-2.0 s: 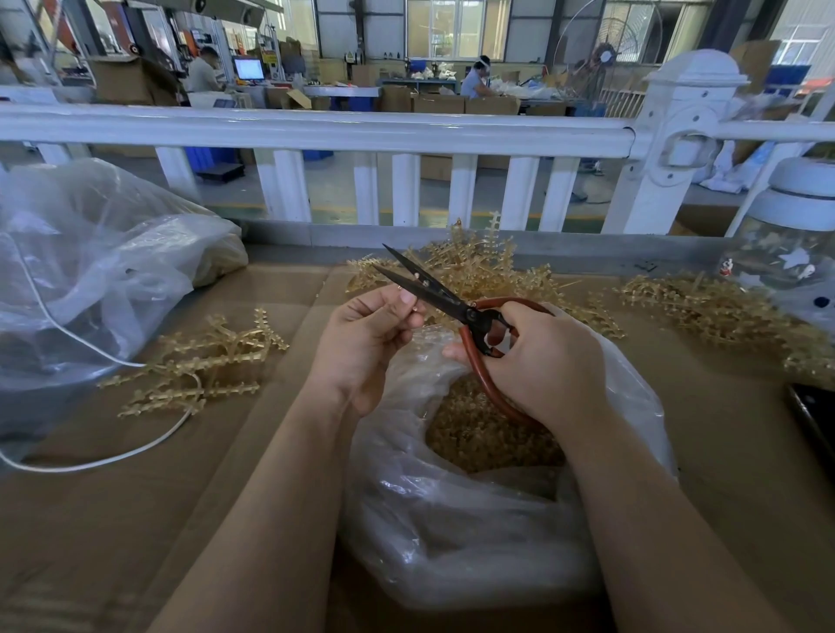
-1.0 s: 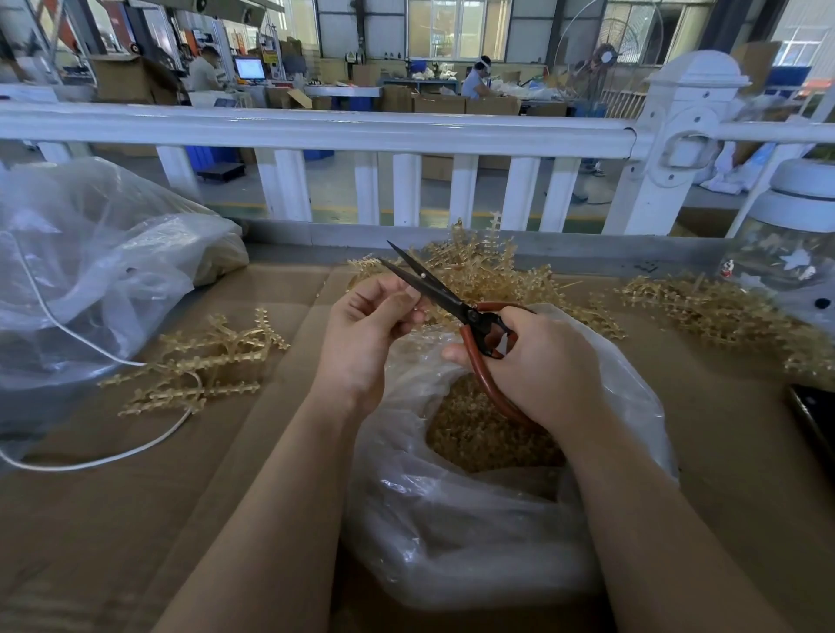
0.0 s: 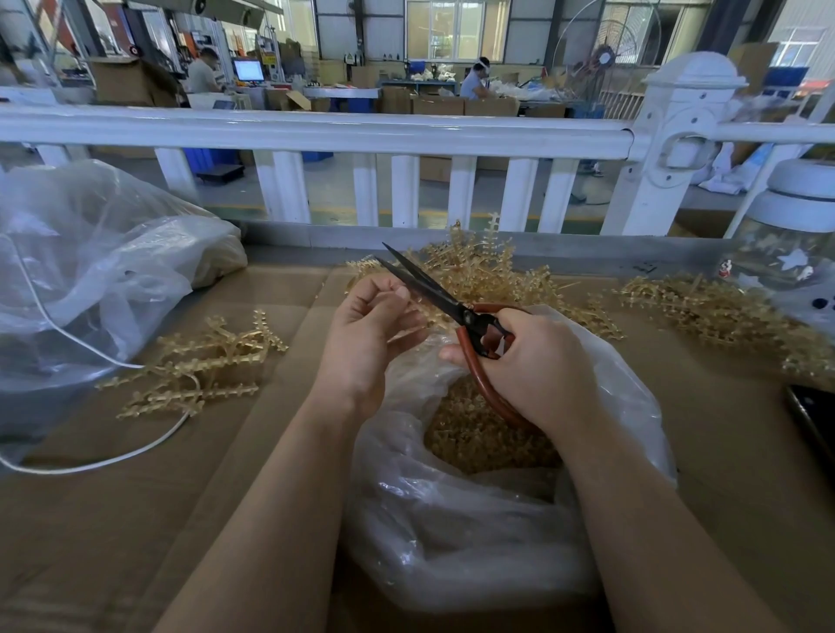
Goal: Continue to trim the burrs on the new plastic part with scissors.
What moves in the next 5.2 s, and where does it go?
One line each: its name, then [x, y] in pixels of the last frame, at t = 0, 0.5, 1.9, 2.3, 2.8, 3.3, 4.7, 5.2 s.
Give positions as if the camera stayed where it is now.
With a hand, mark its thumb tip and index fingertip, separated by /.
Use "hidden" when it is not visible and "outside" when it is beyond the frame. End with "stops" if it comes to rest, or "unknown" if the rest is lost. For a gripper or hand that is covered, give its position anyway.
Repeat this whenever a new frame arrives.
red-handled scissors: [467, 317] [499, 294] [524, 274] [532, 272] [524, 271] [509, 277] [516, 274] [493, 286]
gold plastic leaf sprig: [415, 307] [396, 321] [426, 320] [438, 315] [448, 318] [459, 321] [407, 291] [426, 294]
left hand: [409, 295]/[406, 298] [380, 287]/[384, 288] [374, 278]/[393, 281] [374, 270]/[396, 277] [443, 294]/[434, 264] [443, 332]/[468, 301] [389, 279]/[391, 293] [438, 318]/[430, 305]
right hand: [439, 346]/[466, 334] [472, 304]/[470, 335] [471, 322]/[479, 311] [480, 321]/[487, 308] [471, 320]/[484, 308] [464, 326]/[476, 317] [470, 308]/[483, 318] [452, 329]/[457, 323]

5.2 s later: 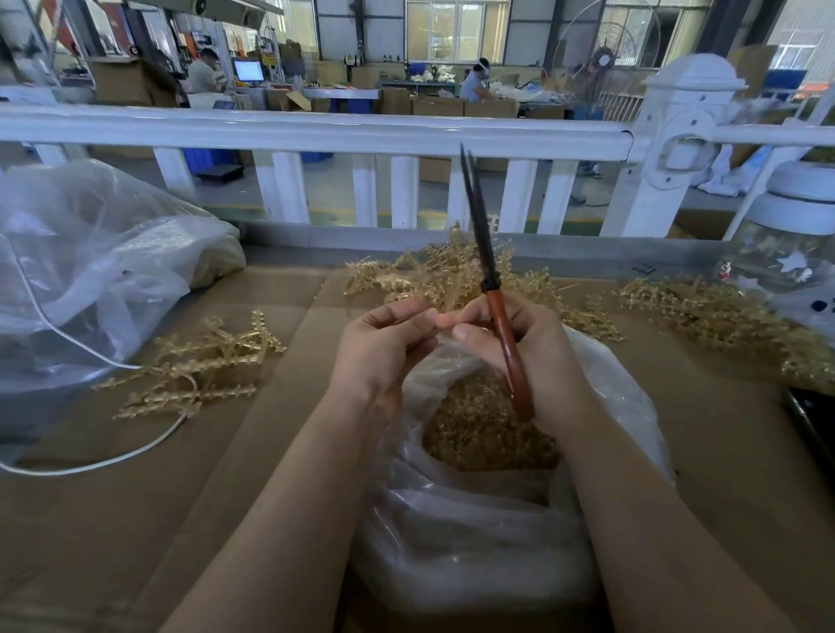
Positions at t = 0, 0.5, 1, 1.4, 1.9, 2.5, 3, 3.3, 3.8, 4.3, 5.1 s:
red-handled scissors: [492, 287] [475, 295] [459, 316] [459, 318] [461, 318] [464, 316] [463, 314] [464, 313] [464, 313] [486, 292] [479, 294]
gold plastic leaf sprig: [424, 295] [414, 285] [385, 278] [385, 278] [386, 279] [417, 294] [418, 295] [421, 294] [422, 291] [433, 301] [432, 291]
left hand: [436, 319]/[428, 306] [433, 306]/[427, 288] [409, 296]/[410, 281] [408, 294]/[407, 279] [408, 293]/[405, 277] [411, 301]/[425, 293] [416, 298]/[424, 295] [418, 296]/[424, 296] [419, 297]/[424, 291] [461, 331]/[457, 316] [439, 304]/[432, 305]
right hand: [450, 331]/[455, 325] [443, 331]/[457, 318] [430, 355]/[462, 333] [426, 358]/[468, 349] [432, 359]/[472, 354] [435, 350]/[479, 337] [431, 352]/[472, 341] [437, 352]/[474, 339] [434, 348]/[473, 349] [460, 325]/[463, 328] [456, 323]/[470, 335]

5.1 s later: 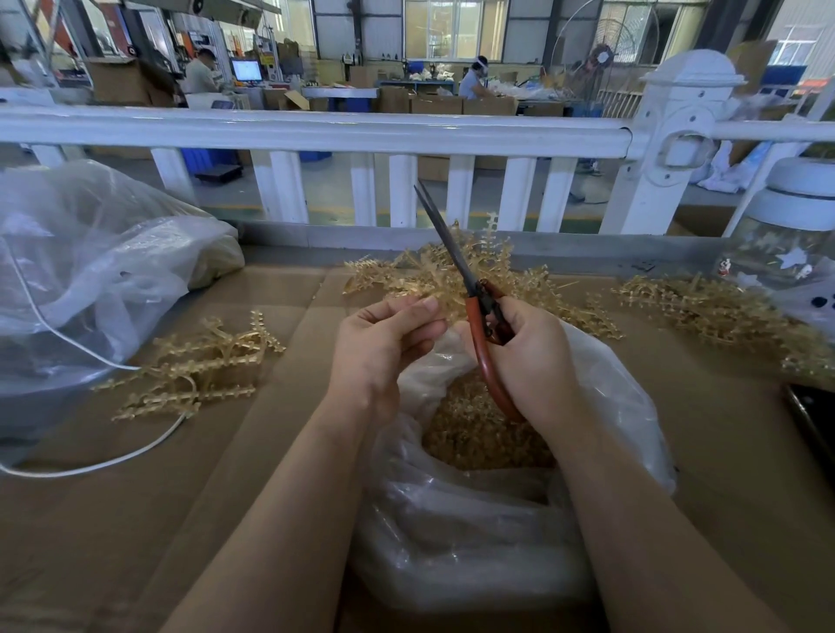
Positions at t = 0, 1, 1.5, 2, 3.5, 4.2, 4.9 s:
red-handled scissors: [478, 292] [467, 311] stops
gold plastic leaf sprig: [431, 290] [417, 287] [412, 292] [416, 282] [419, 285] [424, 285] [415, 290]
left hand: [438, 303]/[431, 303] [414, 285]/[420, 288] [386, 277]/[407, 287] [397, 275]/[411, 285] [410, 283]/[419, 291] [420, 289]/[432, 291] [406, 285]/[411, 289]
right hand: [455, 321]/[470, 333] [435, 339]/[488, 339] [436, 345]/[494, 344] [441, 342]/[485, 338] [437, 344]/[478, 338] [438, 345]/[474, 333] [440, 347]/[478, 338]

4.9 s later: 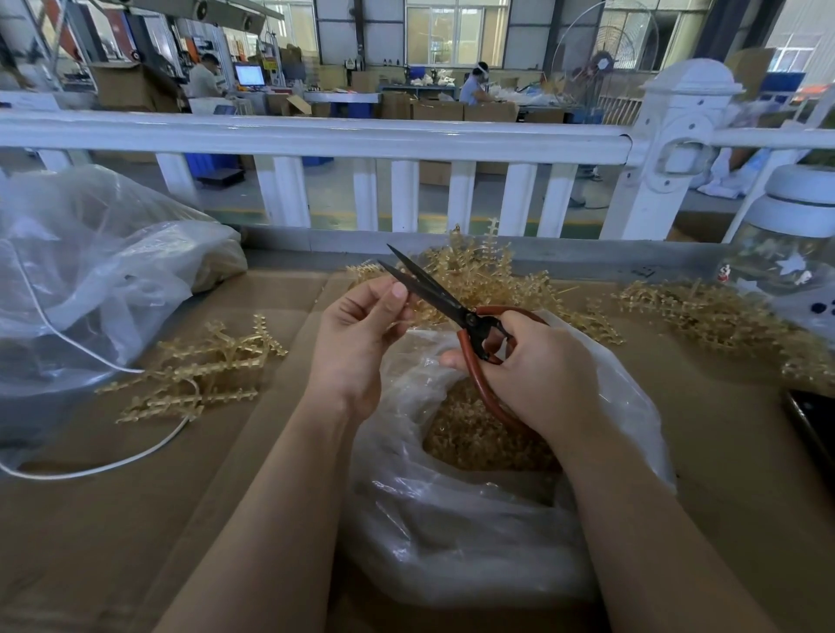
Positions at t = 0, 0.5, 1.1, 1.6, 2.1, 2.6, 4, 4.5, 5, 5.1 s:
red-handled scissors: [468, 320] [471, 317] [469, 320] [471, 317] [509, 288] [505, 286] [509, 277] [499, 285] [472, 314] [469, 320]
gold plastic leaf sprig: [417, 295] [427, 308] [425, 309] [430, 307] [426, 301] [428, 309] [433, 321] [419, 315] [379, 276] [379, 277]
left hand: [408, 290]/[413, 294] [417, 300]/[425, 304] [414, 301]/[425, 303] [422, 302]/[433, 306] [385, 297]/[398, 291] [408, 303]/[423, 296] [473, 340]/[474, 344] [461, 336]/[452, 328] [423, 298]/[411, 295] [420, 297]/[410, 297]
right hand: [442, 352]/[479, 343] [440, 348]/[486, 339] [443, 347]/[482, 341] [440, 344]/[485, 341] [472, 306]/[490, 321] [456, 328]/[482, 331] [457, 317]/[483, 316] [456, 319]/[476, 318] [443, 347]/[471, 337] [442, 351]/[477, 345]

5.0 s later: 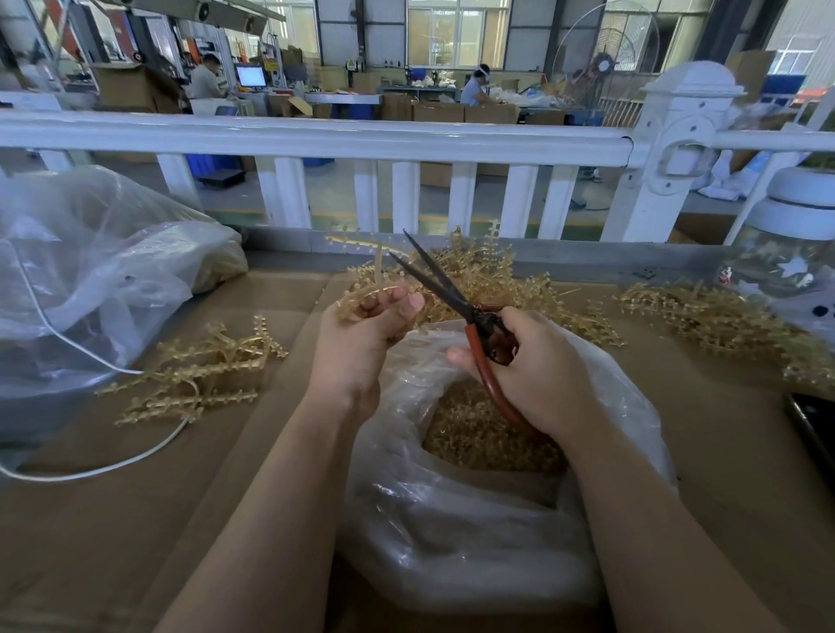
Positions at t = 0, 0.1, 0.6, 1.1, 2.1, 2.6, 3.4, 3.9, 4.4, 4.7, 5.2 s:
gold plastic leaf sprig: [381, 278] [381, 279] [385, 281] [394, 284] [405, 295] [407, 298] [406, 302] [410, 290] [408, 315] [413, 323] [413, 325]
left hand: [425, 300]/[413, 297] [423, 299]/[412, 299] [425, 304]/[418, 299] [412, 294]/[417, 294] [415, 304]/[424, 302] [407, 305]/[413, 304] [419, 306]/[418, 311] [394, 290]/[399, 297] [401, 305]/[406, 311] [412, 312]/[415, 316] [415, 312]/[418, 320]
right hand: [445, 349]/[473, 339] [444, 353]/[479, 347] [441, 356]/[475, 348] [446, 358]/[483, 355] [448, 353]/[477, 340] [448, 352]/[480, 338] [447, 352]/[489, 347] [450, 350]/[487, 350] [446, 354]/[479, 342] [449, 355]/[488, 348] [448, 353]/[480, 344]

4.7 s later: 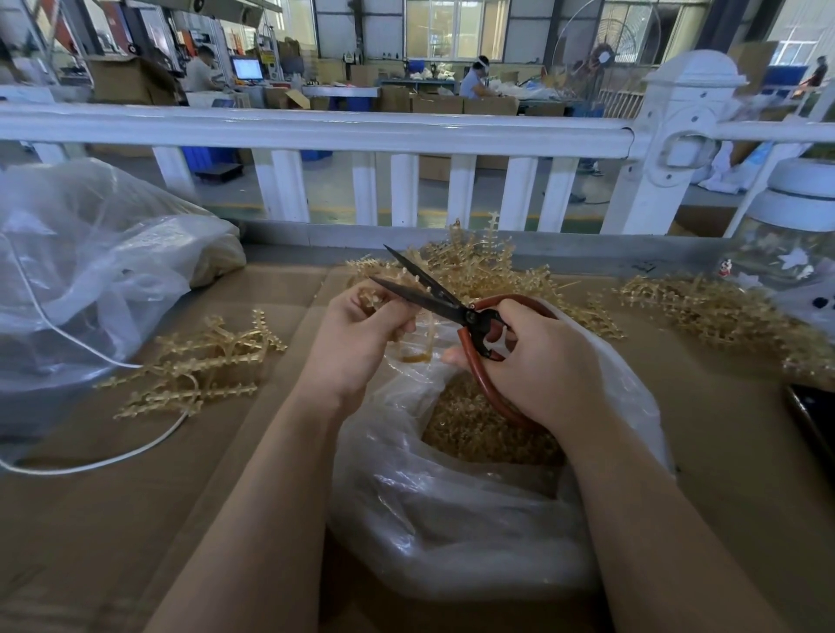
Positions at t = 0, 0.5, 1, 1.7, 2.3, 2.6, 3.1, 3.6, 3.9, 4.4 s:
left hand: [411, 304]/[414, 308] [413, 305]/[416, 313] [416, 302]/[418, 311] [419, 302]/[427, 308] [406, 296]/[410, 297] [416, 304]/[426, 299] [417, 302]/[428, 298] [412, 294]/[421, 286] [413, 289]/[422, 286] [409, 281]/[422, 291]
right hand: [448, 347]/[487, 341] [446, 346]/[479, 337] [444, 347]/[475, 340] [445, 342]/[484, 344] [443, 344]/[477, 341] [440, 348]/[471, 334] [439, 350]/[471, 343] [441, 347]/[463, 336] [442, 347]/[459, 337] [444, 350]/[470, 343]

